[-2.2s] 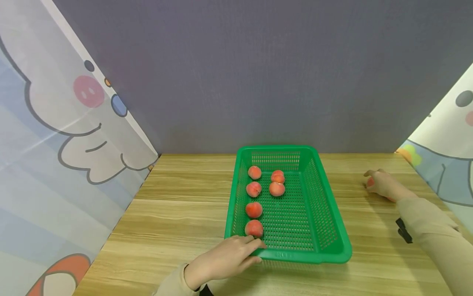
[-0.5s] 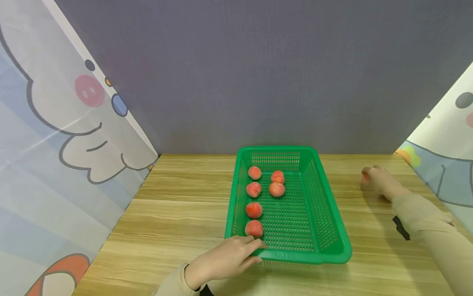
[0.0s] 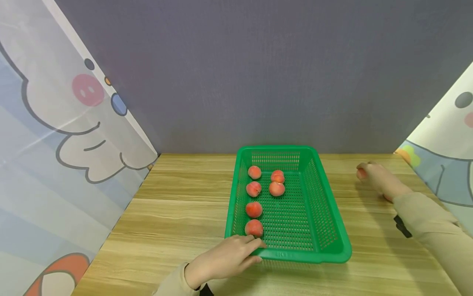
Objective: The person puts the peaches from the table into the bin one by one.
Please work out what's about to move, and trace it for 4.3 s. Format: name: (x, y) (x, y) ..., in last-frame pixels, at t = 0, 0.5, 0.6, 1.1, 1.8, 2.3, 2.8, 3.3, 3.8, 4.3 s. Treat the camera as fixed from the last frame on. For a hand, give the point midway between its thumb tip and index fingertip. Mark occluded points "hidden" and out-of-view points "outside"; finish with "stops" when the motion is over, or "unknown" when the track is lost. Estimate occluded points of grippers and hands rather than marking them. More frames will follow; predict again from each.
pink and pale yellow peach: (364, 173) (358, 170) (357, 170) (351, 166) (339, 163) (325, 163) (309, 166) (292, 173) (280, 182) (275, 191)
right hand: (364, 172) (359, 172) (358, 171) (353, 168) (339, 167) (326, 168) (311, 171) (293, 178) (282, 188) (277, 198)

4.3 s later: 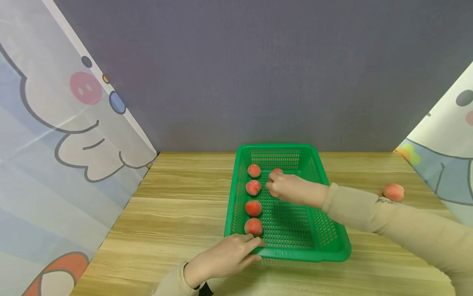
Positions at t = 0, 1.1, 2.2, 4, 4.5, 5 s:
pink and pale yellow peach: (275, 190) hidden hidden hidden (275, 203) (275, 203)
right hand: (277, 197) (274, 208) unknown

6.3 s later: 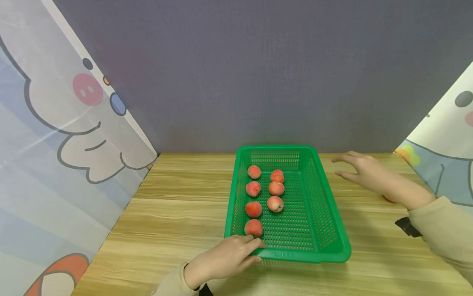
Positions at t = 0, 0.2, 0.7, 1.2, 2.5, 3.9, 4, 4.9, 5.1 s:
pinkish orange peach: (390, 197) (390, 197) (390, 197) (390, 197) (390, 197) (389, 193) (389, 193) (385, 188) (384, 185)
right hand: (339, 169) (353, 168) (370, 174) (382, 177) (392, 189) (392, 194) (392, 194) (387, 191) (386, 189)

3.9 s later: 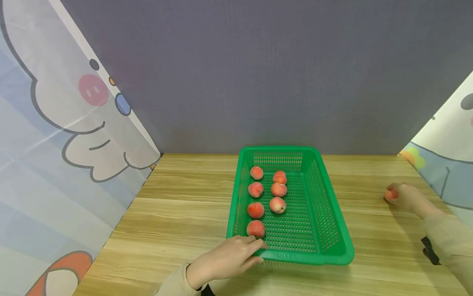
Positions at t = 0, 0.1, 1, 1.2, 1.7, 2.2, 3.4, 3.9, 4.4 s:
pinkish orange peach: (392, 195) (392, 195) (389, 190) (388, 187) (383, 182) (378, 176) (354, 171) (339, 172) (320, 177)
right hand: (396, 197) (396, 197) (391, 194) (390, 191) (387, 184) (381, 179) (357, 175) (341, 179) (323, 184)

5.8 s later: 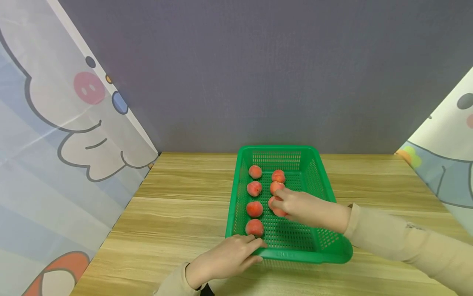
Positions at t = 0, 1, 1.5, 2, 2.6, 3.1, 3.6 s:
pinkish orange peach: (282, 208) (278, 220) (275, 224) hidden hidden hidden hidden
right hand: (282, 216) (280, 229) (273, 233) (278, 237) (275, 238) (279, 239) unknown

